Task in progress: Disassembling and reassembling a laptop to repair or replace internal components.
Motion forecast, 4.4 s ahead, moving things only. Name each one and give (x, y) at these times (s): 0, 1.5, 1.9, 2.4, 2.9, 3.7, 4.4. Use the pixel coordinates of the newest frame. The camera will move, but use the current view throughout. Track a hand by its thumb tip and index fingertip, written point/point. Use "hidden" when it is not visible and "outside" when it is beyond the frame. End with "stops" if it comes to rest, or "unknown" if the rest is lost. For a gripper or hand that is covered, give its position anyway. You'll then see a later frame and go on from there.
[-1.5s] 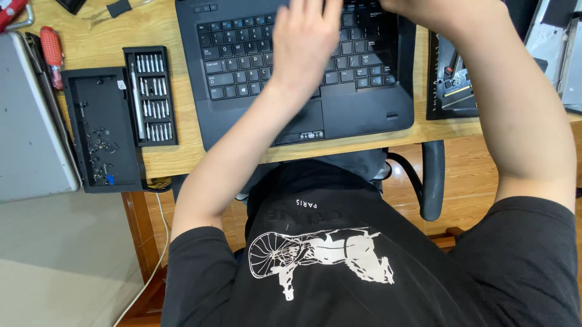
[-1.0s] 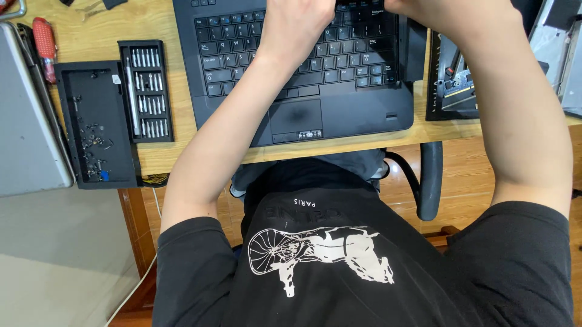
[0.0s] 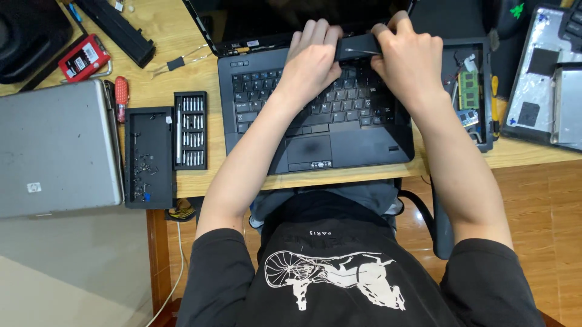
black U-shaped keyboard bezel: (350, 47) (295, 48) (338, 113) outside outside outside hidden
yellow-handled screwdriver: hidden (397, 48) (464, 126) outside outside (524, 101) (524, 101)
left hand: (333, 65)/(338, 35) (241, 69)/(225, 41) (253, 129)/(249, 97) (344, 168)/(345, 131) (349, 169)/(355, 131) (351, 167)/(349, 137) (199, 126)/(188, 121)
right hand: (380, 57)/(378, 30) (389, 55)/(398, 22) (432, 124)/(438, 92) outside outside (473, 105)/(475, 100) (361, 133)/(359, 130)

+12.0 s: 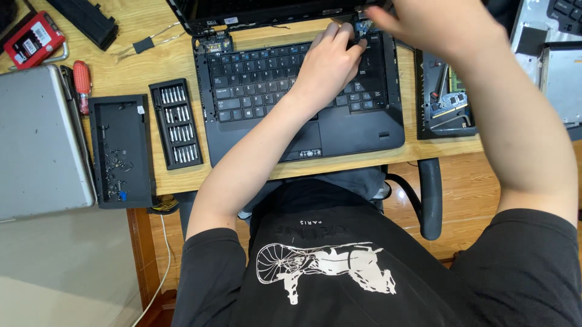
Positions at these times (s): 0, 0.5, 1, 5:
left hand: (354, 62)/(362, 42) (357, 51)/(360, 37) (363, 35)/(362, 27) (269, 101)/(242, 71)

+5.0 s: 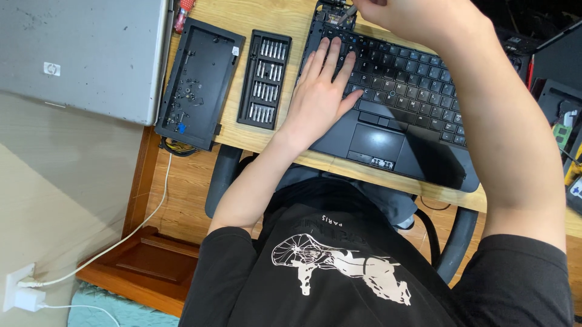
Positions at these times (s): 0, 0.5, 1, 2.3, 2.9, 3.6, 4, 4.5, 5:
left hand: (360, 92)/(351, 53) (359, 93)/(350, 53) (359, 92)/(352, 55) (358, 93)/(352, 57) (357, 92)/(350, 56) (347, 69)/(342, 44) (331, 24)/(322, 19) (323, 21)/(315, 21) (320, 21)/(317, 17)

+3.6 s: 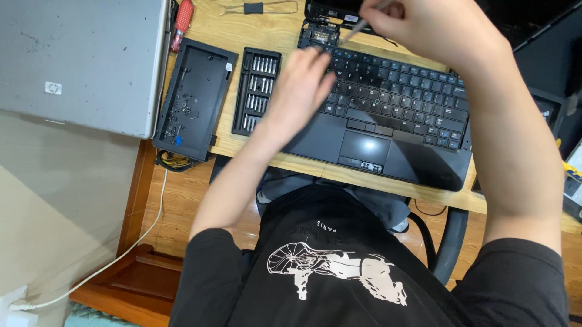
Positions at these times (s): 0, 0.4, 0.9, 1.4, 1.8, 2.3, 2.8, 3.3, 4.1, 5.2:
silver precision screwdriver: hidden (379, 115) (373, 119) (371, 117) (374, 111) (377, 106) (392, 110) (417, 62) (386, 54) hidden
left hand: (332, 78)/(325, 56) (314, 38)/(306, 34) (306, 35)/(299, 35) (304, 35)/(301, 32) (293, 57)/(291, 52) (186, 54)/(179, 40) (182, 54)/(179, 52) (342, 135)/(345, 116) (342, 136)/(350, 119) (324, 119)/(317, 99)

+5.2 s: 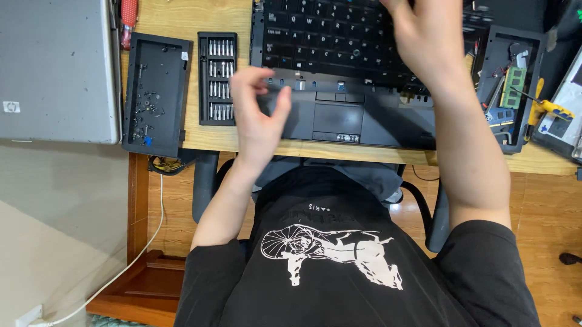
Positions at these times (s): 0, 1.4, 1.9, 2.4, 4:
yellow-handled screwdriver: (551, 108) (551, 108) (551, 108) (551, 108) (565, 69)
left hand: (294, 96)/(281, 75) (362, 114)/(372, 86) (378, 139)/(394, 103) (378, 140)/(390, 97) (379, 137)/(389, 92)

